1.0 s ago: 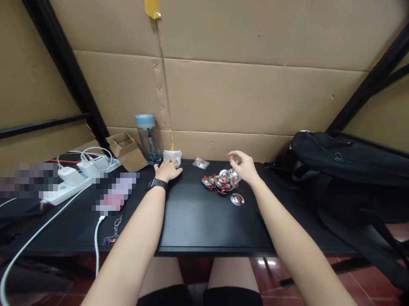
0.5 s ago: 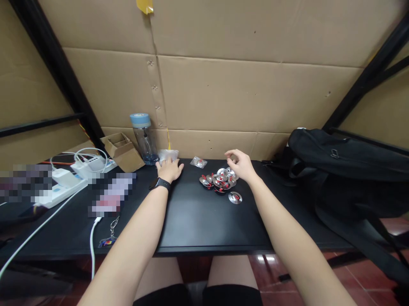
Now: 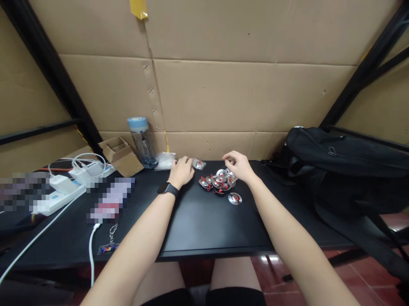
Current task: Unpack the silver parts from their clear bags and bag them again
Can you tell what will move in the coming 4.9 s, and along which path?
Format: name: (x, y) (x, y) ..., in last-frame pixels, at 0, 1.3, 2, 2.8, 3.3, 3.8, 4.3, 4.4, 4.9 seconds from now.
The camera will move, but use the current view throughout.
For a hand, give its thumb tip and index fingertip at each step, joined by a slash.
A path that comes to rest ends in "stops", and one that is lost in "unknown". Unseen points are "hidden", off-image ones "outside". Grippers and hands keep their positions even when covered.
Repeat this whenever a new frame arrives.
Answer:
clear plastic bag: (199, 164) (210, 167) (215, 170) (216, 160) (216, 163) (213, 161) (213, 161) (213, 161) (212, 165)
left hand: (191, 168)/(193, 161) (206, 164)/(209, 164) (211, 166)/(214, 164) (209, 166)/(206, 159) (210, 170)/(212, 167) (211, 169)/(211, 159) (208, 167)/(207, 157) (210, 169)/(209, 159) (206, 170)/(213, 167)
right hand: (227, 162)/(223, 161) (219, 165)/(217, 164) (218, 167)/(216, 167) (218, 168)/(219, 152) (222, 162)/(222, 152) (221, 166)/(223, 159) (219, 166)/(218, 156) (219, 165)/(218, 156) (219, 164)/(212, 158)

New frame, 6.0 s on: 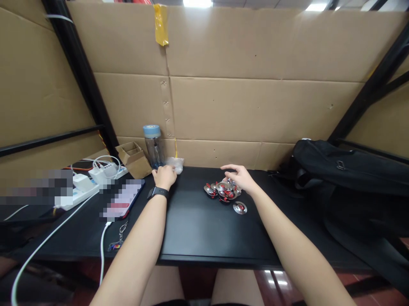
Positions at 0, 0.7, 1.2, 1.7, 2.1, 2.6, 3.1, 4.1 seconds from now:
silver metal disc: hidden hidden hidden hidden (221, 185) (220, 176) (220, 175) (236, 178)
left hand: (173, 172)/(175, 169) (181, 169)/(180, 173) (182, 167)/(180, 163) (177, 171)/(177, 163) (195, 172)/(197, 170) (211, 179)/(213, 179) (218, 179)/(217, 178) (198, 180)/(195, 182)
right hand: (225, 174)/(221, 169) (224, 175)/(221, 171) (224, 176)/(221, 173) (224, 176)/(221, 174) (224, 185)/(220, 183) (223, 176)/(222, 176) (218, 181)/(217, 172) (242, 182)/(234, 176)

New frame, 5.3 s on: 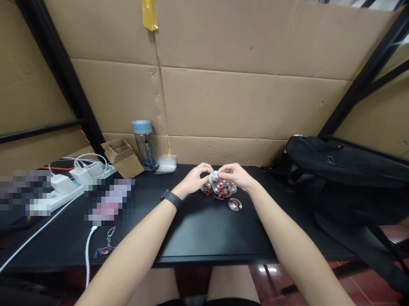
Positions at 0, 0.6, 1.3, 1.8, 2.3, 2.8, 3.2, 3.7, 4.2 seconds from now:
silver metal disc: (214, 177) (245, 176) hidden hidden hidden hidden hidden hidden hidden
silver metal disc: hidden hidden (218, 187) (220, 181) (215, 180) (221, 176) (223, 176) (244, 177) hidden
small red clip: (210, 176) (194, 179) (192, 180) hidden hidden hidden hidden hidden hidden
small red clip: hidden hidden hidden hidden hidden (214, 174) (210, 173) (193, 179) hidden
left hand: (214, 176)/(215, 177) (192, 177)/(189, 180) (189, 182)/(188, 182) (197, 173)/(198, 175) (215, 181)/(216, 180) (212, 178)/(214, 173) (208, 172)/(208, 174) (191, 177)/(190, 179) (201, 183)/(205, 182)
right hand: (219, 177)/(217, 175) (245, 171)/(244, 173) (221, 188)/(214, 184) (224, 183)/(218, 182) (218, 178)/(216, 176) (225, 174)/(223, 172) (226, 174)/(224, 172) (242, 175)/(245, 172) (225, 186)/(225, 184)

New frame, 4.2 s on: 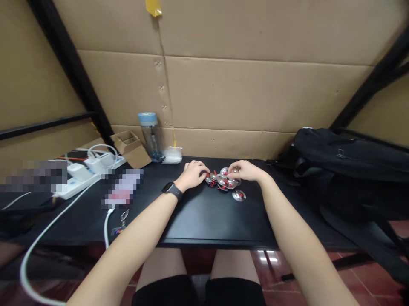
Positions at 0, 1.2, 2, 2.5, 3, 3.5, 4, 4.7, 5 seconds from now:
silver metal disc: hidden (219, 179) (222, 172) (221, 174) (221, 174) (222, 173) (223, 174) (237, 164) (251, 166)
left hand: (205, 174)/(209, 174) (208, 174)/(211, 177) (216, 171)/(216, 171) stops
right hand: (229, 178)/(229, 176) (227, 182)/(221, 181) (223, 171)/(222, 168) (220, 172)/(218, 165) (221, 181)/(216, 167) (221, 181)/(217, 168) (222, 181)/(220, 168) (232, 173)/(232, 162) (249, 172)/(250, 165)

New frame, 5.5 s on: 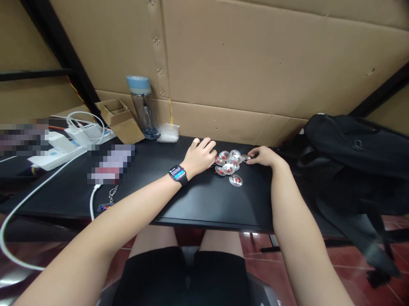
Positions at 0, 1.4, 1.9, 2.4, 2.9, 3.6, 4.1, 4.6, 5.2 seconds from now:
silver metal disc: hidden hidden hidden hidden (223, 150) (222, 154) (243, 147) (251, 159) (252, 159)
small red clip: hidden hidden hidden hidden hidden (217, 156) (197, 149) hidden hidden
left hand: (212, 154)/(212, 156) (190, 143)/(189, 145) (195, 154)/(194, 155) (202, 151)/(202, 151) (210, 151)/(212, 152) (217, 157)/(219, 157) (196, 145)/(195, 146) (200, 153)/(201, 152) (208, 161)/(211, 161)
right hand: (247, 163)/(248, 157) (247, 163)/(246, 157) (247, 161)/(246, 155) (217, 165)/(213, 162) (224, 149)/(222, 147) (224, 156)/(223, 153) (245, 147)/(246, 146) (250, 155)/(251, 156) (225, 157)/(221, 151)

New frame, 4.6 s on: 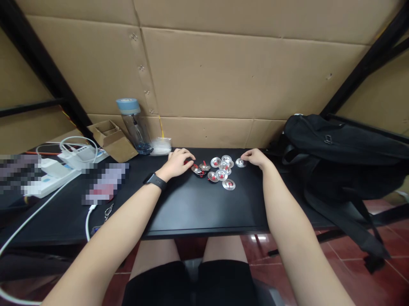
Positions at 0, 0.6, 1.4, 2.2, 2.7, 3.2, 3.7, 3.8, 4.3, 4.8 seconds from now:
silver metal disc: hidden (204, 166) (201, 158) (206, 157) (238, 155) (240, 162) stops
small red clip: hidden hidden (203, 159) (201, 159) (188, 163) hidden hidden hidden hidden hidden
left hand: (192, 162)/(193, 160) (200, 169)/(203, 169) (201, 154)/(199, 158) (200, 158)/(199, 159) (186, 162)/(185, 162) (196, 166)/(196, 167) (198, 160)/(198, 160) stops
right hand: (240, 158)/(242, 159) (216, 163)/(212, 158) (202, 168)/(201, 152) (202, 166)/(202, 154) (236, 163)/(239, 158) (240, 167)/(241, 158) (199, 171)/(200, 162) stops

